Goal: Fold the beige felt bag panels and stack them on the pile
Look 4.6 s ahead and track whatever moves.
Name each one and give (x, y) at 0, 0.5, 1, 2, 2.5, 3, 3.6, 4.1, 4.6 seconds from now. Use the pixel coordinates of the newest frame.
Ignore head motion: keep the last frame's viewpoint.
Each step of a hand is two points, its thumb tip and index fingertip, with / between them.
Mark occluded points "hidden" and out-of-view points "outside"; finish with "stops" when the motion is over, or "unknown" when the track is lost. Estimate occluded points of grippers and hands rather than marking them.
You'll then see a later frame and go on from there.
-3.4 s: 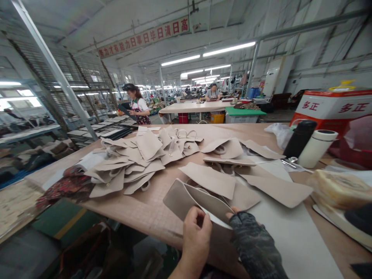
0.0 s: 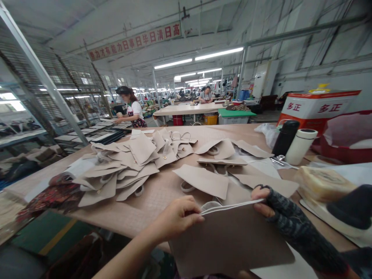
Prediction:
beige felt bag panel with handle: (230, 239) (228, 243) (227, 249) outside hidden hidden hidden hidden hidden
beige felt bag panel with handle: (203, 181) (203, 181) (203, 181) (203, 181) (203, 181) (201, 174) (215, 202) (210, 205) (213, 215)
left hand: (204, 220)/(204, 224) (213, 220)/(215, 224) (226, 219)/(229, 223) (223, 238)/(225, 242) (222, 215)/(233, 206) (199, 177)/(203, 174) (225, 216)/(228, 205) (222, 216)/(220, 206) (207, 204)/(206, 211)
right hand: (256, 204)/(255, 203) (251, 204)/(249, 204) (246, 213)/(241, 213) outside unknown

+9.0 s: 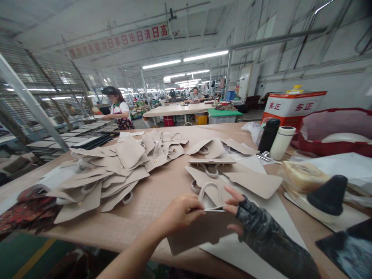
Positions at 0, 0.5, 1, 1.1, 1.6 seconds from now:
beige felt bag panel with handle: (205, 229) (209, 229) (215, 240) (217, 242) (217, 246)
left hand: (203, 215)/(205, 218) (198, 208)/(200, 213) (207, 217)/(209, 219) (213, 217)/(216, 218) (220, 218)/(223, 220)

